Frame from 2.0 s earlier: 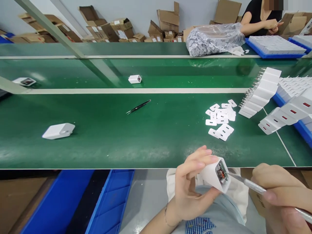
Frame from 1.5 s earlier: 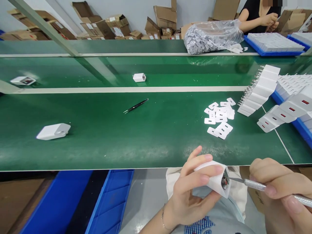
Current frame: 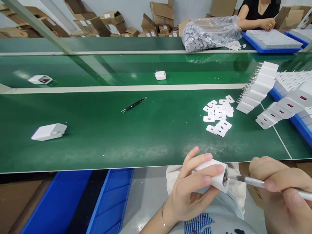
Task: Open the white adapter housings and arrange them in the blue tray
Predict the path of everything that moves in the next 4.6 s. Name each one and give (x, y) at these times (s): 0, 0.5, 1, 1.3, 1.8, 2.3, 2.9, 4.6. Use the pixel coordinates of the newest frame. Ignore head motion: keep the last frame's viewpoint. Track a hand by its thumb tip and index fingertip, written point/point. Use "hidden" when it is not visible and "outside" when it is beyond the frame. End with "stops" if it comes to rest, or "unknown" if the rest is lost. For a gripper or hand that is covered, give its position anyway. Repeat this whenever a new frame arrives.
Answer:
white adapter with open end: (214, 175) (216, 176) (223, 182) (223, 182) (223, 179) (227, 186) (222, 178) (132, 116)
silver craft knife: (275, 184) (282, 183) (292, 175) (293, 165) (277, 159) (278, 161) (283, 174) (201, 60)
white adapter housing: (160, 75) (160, 75) (160, 75) (160, 75) (160, 75) (160, 75) (160, 75) (187, 47)
left hand: (215, 181)/(213, 178) (216, 183)/(223, 185) (219, 190)/(234, 196) (221, 189)/(238, 192) (223, 185)/(229, 180) (232, 200)/(227, 178) (232, 198)/(215, 162) (129, 119)/(129, 106)

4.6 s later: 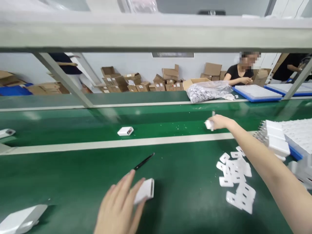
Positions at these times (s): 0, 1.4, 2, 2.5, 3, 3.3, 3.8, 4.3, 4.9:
silver craft knife: (213, 120) (170, 182) stops
white adapter housing: (209, 124) outside outside outside outside outside outside outside outside
white adapter housing: (125, 131) (125, 131) (125, 131) (125, 131) (125, 131) (125, 131) (125, 131) (125, 131) (202, 125)
white USB cover plate: hidden outside outside outside outside outside outside (310, 215) outside
left hand: (142, 198)/(146, 180) outside/(248, 232) outside outside/(257, 230) outside outside unknown
right hand: (207, 131)/(207, 127) outside/(259, 223) outside/(246, 227) outside outside outside/(262, 223) outside outside (244, 197)/(238, 181)

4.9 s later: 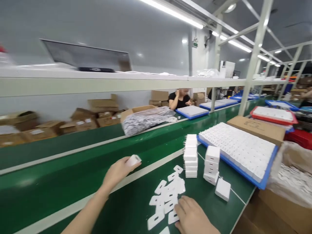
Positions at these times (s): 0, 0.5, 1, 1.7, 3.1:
white adapter housing: (134, 161) hidden hidden outside outside
white USB cover plate: hidden (179, 207) (180, 205) outside outside
right hand: (178, 223)/(173, 207) (184, 216)/(183, 207) (184, 211)/(180, 207) outside outside

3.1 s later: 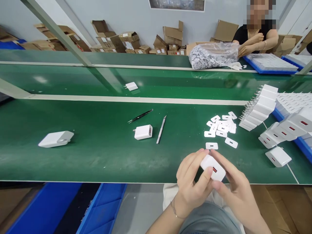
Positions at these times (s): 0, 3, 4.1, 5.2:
white adapter housing: (213, 168) (286, 155) stops
white adapter housing: (131, 86) (174, 88) (216, 159) (222, 168)
white USB cover plate: (214, 168) hidden (293, 166) (293, 166)
white USB cover plate: (231, 142) (228, 145) (222, 166) (224, 185)
left hand: (213, 172)/(216, 172) (180, 87)/(176, 83) (227, 176)/(228, 175) (227, 198)/(217, 153)
right hand: (211, 178)/(211, 153) (227, 149)/(226, 142) (225, 174)/(227, 175) (234, 185)/(224, 159)

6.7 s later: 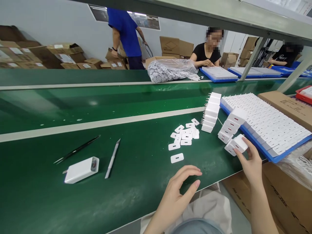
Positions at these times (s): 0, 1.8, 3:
white adapter with open end: (82, 170) (86, 195) (127, 222)
silver craft knife: (113, 159) (113, 159) (182, 211)
left hand: (198, 179)/(202, 179) (83, 210)/(69, 186) (127, 227)/(108, 208)
right hand: (235, 149)/(242, 138) (174, 158)/(169, 155) (185, 221)/(175, 233)

